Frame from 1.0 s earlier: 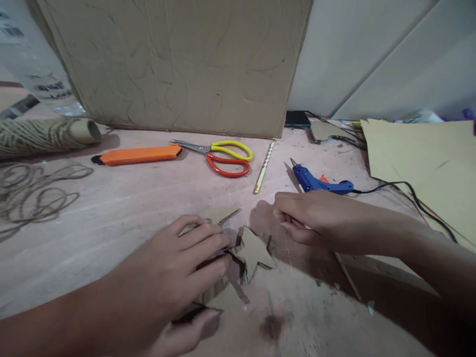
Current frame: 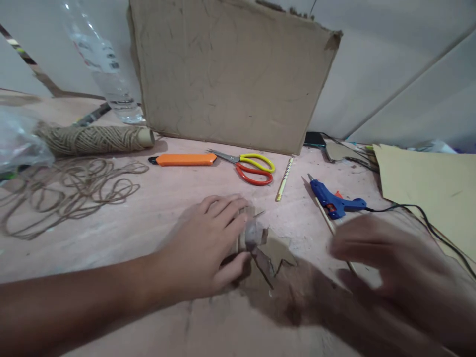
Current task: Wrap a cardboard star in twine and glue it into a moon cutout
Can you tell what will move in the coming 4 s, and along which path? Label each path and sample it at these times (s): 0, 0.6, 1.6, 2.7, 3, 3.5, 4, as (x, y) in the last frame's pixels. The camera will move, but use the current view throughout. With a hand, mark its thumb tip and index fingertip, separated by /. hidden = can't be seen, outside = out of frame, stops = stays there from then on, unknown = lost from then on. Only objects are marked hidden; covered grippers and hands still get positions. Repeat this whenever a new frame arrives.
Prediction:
cardboard star: (275, 254) (265, 247) (269, 237) (271, 237) (273, 233) (281, 236) (281, 236)
left hand: (246, 252)/(252, 227) (245, 246)/(251, 229) (232, 272)/(264, 258) (237, 252)/(264, 255) (228, 249)/(260, 244) (231, 170)/(241, 147) (234, 121)/(230, 54)

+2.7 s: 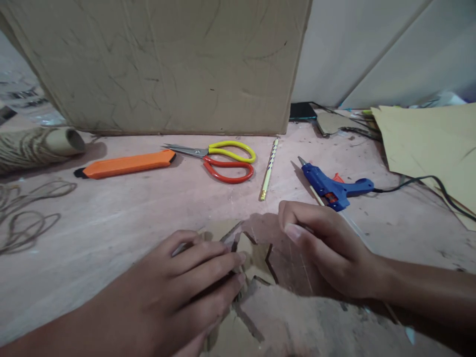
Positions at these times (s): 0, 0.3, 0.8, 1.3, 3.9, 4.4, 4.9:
cardboard star: (255, 261) (255, 259) (260, 280) stops
left hand: (206, 296)/(246, 292) (193, 294)/(238, 279) (185, 176)/(183, 140) (182, 100)/outside (243, 132)/(248, 113) (243, 134)/(248, 115) unknown
right hand: (280, 225)/(304, 250) (278, 228)/(295, 249) (280, 255)/(311, 281) (292, 78)/(331, 105) unknown

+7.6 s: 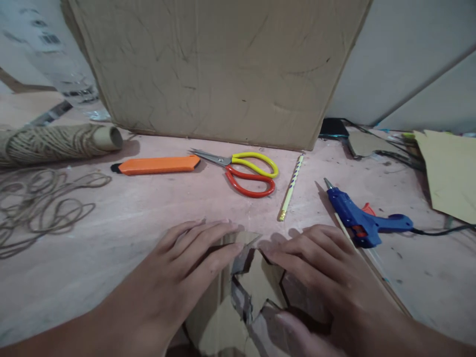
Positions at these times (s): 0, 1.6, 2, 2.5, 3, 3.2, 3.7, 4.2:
loose length of twine: (43, 206) (131, 194) (134, 191) (104, 162) (153, 181) (44, 194) (101, 200) (111, 200)
left hand: (217, 343)/(239, 255) (134, 189)/(130, 187) unknown
right hand: (283, 295)/(265, 260) (159, 174)/(174, 187) (172, 131)/(216, 159) (287, 118)/(301, 152) (224, 199)/(234, 216) (226, 174)/(243, 196) (240, 156)/(256, 171) (228, 163)/(241, 176)

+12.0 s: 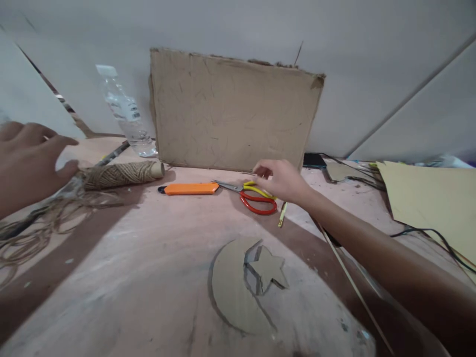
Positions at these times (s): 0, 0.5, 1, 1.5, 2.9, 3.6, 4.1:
short snippet of twine: hidden hidden (248, 169) (262, 238) (260, 236) (266, 241) hidden
right hand: (248, 185)/(252, 176) (245, 179)/(250, 171) (242, 181)/(248, 177) (266, 250)/(270, 254) (274, 279)/(272, 264) (281, 257)/(272, 250) (280, 257)/(268, 255)

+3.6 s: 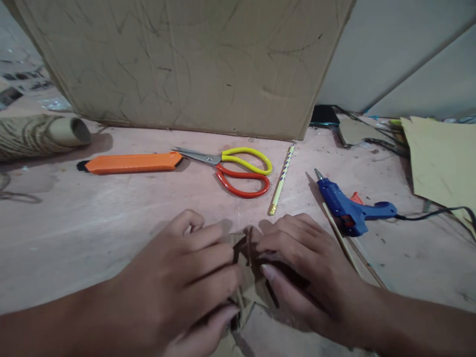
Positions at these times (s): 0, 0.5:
left hand: (224, 288)/(232, 291) (232, 312)/(239, 297)

